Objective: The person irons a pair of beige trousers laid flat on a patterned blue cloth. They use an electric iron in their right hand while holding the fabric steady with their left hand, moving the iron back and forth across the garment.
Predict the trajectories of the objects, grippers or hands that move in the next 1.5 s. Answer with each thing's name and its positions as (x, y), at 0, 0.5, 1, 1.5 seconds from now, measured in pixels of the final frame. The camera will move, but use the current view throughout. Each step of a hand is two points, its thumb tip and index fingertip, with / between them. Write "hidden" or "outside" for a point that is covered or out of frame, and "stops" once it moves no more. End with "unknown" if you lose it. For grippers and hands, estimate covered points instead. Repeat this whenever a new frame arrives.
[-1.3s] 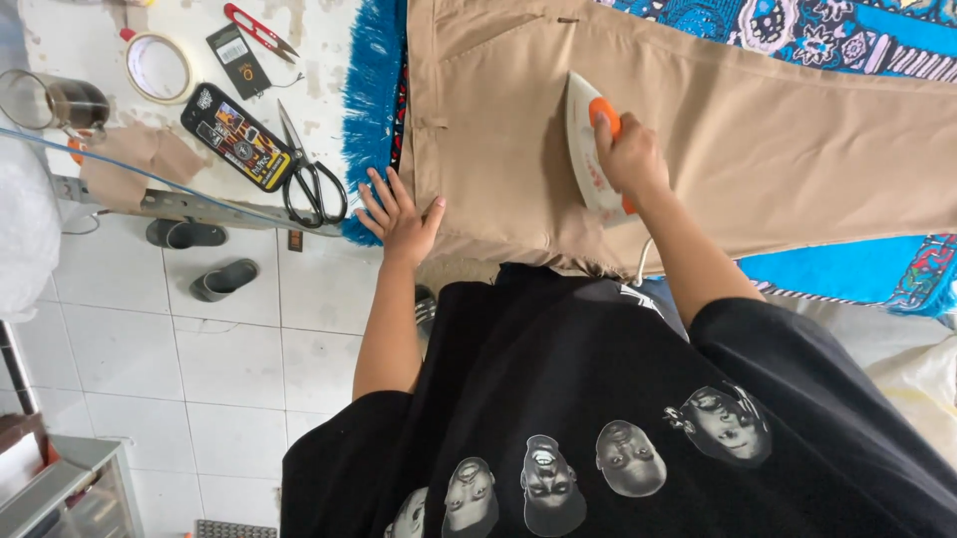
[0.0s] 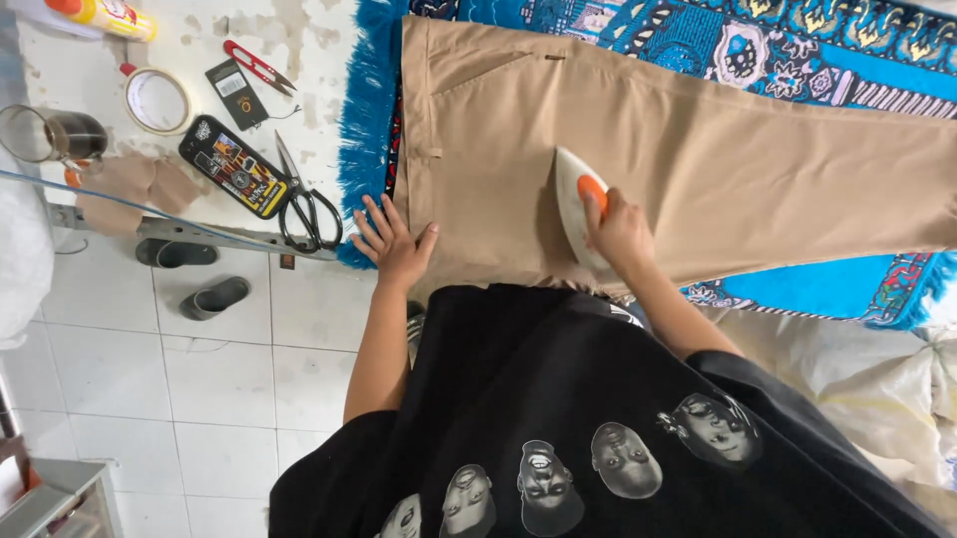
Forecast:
white and orange electric iron: (586, 209) (613, 151) (633, 252) (899, 336)
left hand: (436, 222)/(383, 195) (434, 220)/(382, 193) (432, 220)/(381, 195) (489, 291)/(443, 291)
right hand: (587, 195)/(605, 213) (608, 128)/(613, 146) (627, 254)/(643, 254) (899, 346)/(908, 349)

